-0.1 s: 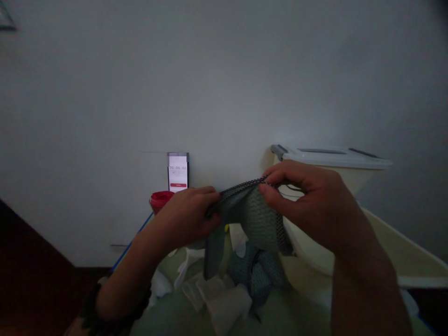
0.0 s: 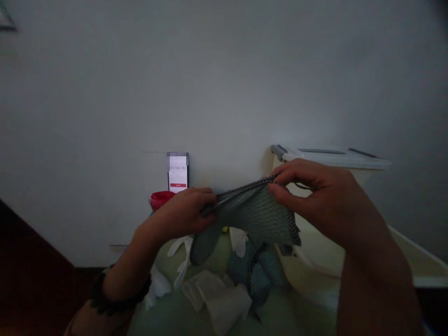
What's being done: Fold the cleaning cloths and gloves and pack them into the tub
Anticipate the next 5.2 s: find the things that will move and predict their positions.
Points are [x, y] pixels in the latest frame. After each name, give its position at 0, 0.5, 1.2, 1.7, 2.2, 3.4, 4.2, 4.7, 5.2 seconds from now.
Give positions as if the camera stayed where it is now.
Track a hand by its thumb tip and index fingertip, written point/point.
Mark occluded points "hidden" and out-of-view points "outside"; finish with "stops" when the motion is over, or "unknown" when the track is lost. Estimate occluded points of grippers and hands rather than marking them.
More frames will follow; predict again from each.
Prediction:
green woven cleaning cloth: [244, 211] [231, 199] [225, 198] [222, 197] [212, 211] [228, 237] [228, 235] [227, 229] [231, 229]
left hand: [212, 214]/[215, 216] [186, 196]/[184, 193] [184, 181]/[182, 179] [178, 167]/[180, 164] [186, 175]/[187, 174] [220, 197]/[213, 196] [211, 212]/[209, 206] [202, 191]/[201, 188] [211, 185]/[211, 175]
right hand: [274, 189]/[273, 191] [286, 185]/[287, 185] [278, 185]/[279, 189] [279, 193]/[277, 178] [263, 225]/[257, 219] [224, 211]/[227, 207] [241, 202]/[242, 203] [251, 195]/[250, 171] [249, 184]/[254, 183]

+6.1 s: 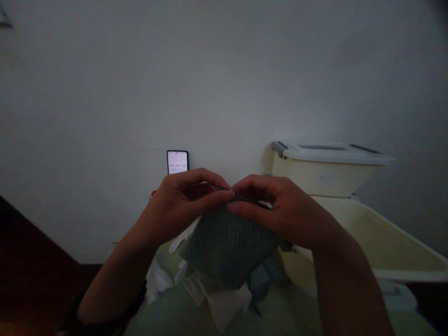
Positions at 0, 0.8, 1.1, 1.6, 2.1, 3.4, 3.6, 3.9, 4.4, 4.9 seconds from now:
green woven cleaning cloth: [230, 241] [251, 218] [248, 222] [239, 226] [223, 216] [227, 207] [229, 222] [230, 212] [229, 204] [228, 202]
left hand: [230, 197]/[228, 192] [198, 259]/[210, 242] [193, 242]/[196, 245] [226, 227]/[230, 234] [214, 181]/[215, 184] [199, 190]/[208, 182] [195, 192]/[201, 197] [202, 187]/[209, 166] [199, 177]/[201, 173] [198, 175]/[190, 169]
right hand: [231, 208]/[227, 203] [284, 157]/[280, 155] [284, 156]/[280, 156] [248, 176]/[249, 175] [247, 177]/[241, 182] [259, 187]/[242, 179] [268, 192]/[250, 202] [264, 185]/[245, 164] [262, 183]/[248, 171] [262, 181]/[254, 168]

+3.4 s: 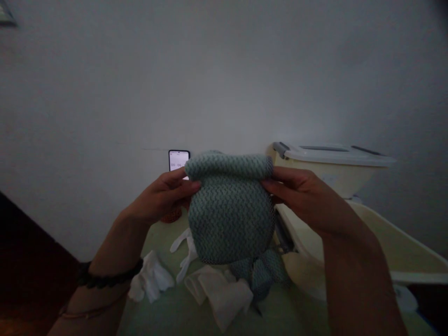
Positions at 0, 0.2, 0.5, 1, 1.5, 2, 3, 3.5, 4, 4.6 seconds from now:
green woven cleaning cloth: [230, 207] [232, 222] [233, 212] [231, 204] [231, 201] [229, 201] [227, 190] [220, 211] [229, 230] [230, 233]
left hand: [202, 190]/[211, 182] [199, 192]/[204, 197] [205, 186]/[212, 166] [202, 177]/[204, 173] [201, 174]/[193, 169] unknown
right hand: [262, 187]/[246, 179] [271, 192]/[253, 202] [267, 185]/[249, 164] [265, 183]/[251, 172] [265, 181]/[257, 168] [262, 177]/[275, 172] [263, 179]/[254, 171] [259, 206]/[242, 185] [237, 205]/[236, 203] [234, 211]/[237, 209]

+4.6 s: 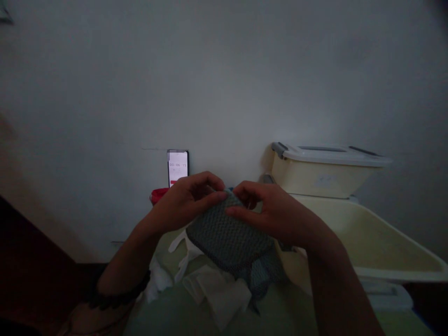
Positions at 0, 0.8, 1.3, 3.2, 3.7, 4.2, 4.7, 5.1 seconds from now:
green woven cleaning cloth: [227, 233] [238, 216] [240, 221] [228, 217] [227, 224] [227, 227] [229, 232] [227, 233]
left hand: [226, 197]/[223, 194] [225, 215]/[226, 204] [223, 213]/[219, 197] unknown
right hand: [231, 211]/[234, 210] [251, 207]/[248, 201] [253, 204]/[253, 201] [250, 200]/[242, 186] [228, 212]/[233, 200] [233, 217]/[233, 211] [228, 212]/[227, 207] [231, 207]/[227, 205]

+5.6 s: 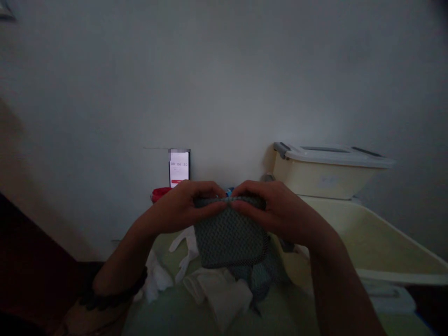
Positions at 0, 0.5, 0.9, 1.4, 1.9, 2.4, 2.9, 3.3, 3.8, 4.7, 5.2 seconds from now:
green woven cleaning cloth: [230, 233] [229, 224] [224, 201] [213, 206] [221, 238] [221, 238] [225, 237] [224, 240] [221, 238] [222, 236] [220, 243]
left hand: [225, 206]/[227, 206] [214, 194]/[216, 195] [203, 169]/[210, 168] [210, 207]/[210, 200] [215, 230]/[219, 228] [214, 236]/[217, 230] [214, 238]/[217, 232] [207, 235]/[208, 236] [207, 229]/[210, 223] [210, 229]/[206, 208] [208, 219]/[208, 216]
right hand: [235, 206]/[230, 205] [240, 196]/[244, 196] [237, 190]/[232, 185] [222, 214]/[218, 207] [233, 239]/[224, 238] [234, 238]/[230, 232] unknown

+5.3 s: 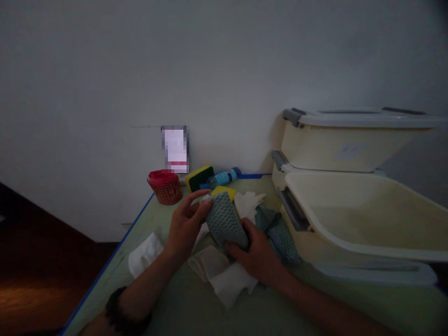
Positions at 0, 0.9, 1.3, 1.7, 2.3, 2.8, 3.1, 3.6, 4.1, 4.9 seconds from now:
green woven cleaning cloth: [225, 222] [219, 217] [212, 216] [215, 219] [214, 215] [213, 216] [234, 200] [257, 184] [255, 194] [302, 190]
left hand: [212, 204]/[210, 192] [215, 201]/[216, 198] [199, 195]/[211, 197] [201, 197]/[210, 195] [204, 198]/[205, 192] [207, 207]/[205, 189] [227, 218]/[228, 201] [234, 180]/[243, 176] [244, 184]/[250, 176] [273, 147]/[265, 136]
right hand: [228, 244]/[233, 236] [229, 227]/[237, 196] [213, 184]/[209, 182] [213, 182]/[212, 181] [208, 182]/[212, 180] [209, 183]/[214, 178] [238, 160]/[243, 164] [289, 181]/[276, 170] [264, 190]/[256, 186] [289, 169]/[280, 167]

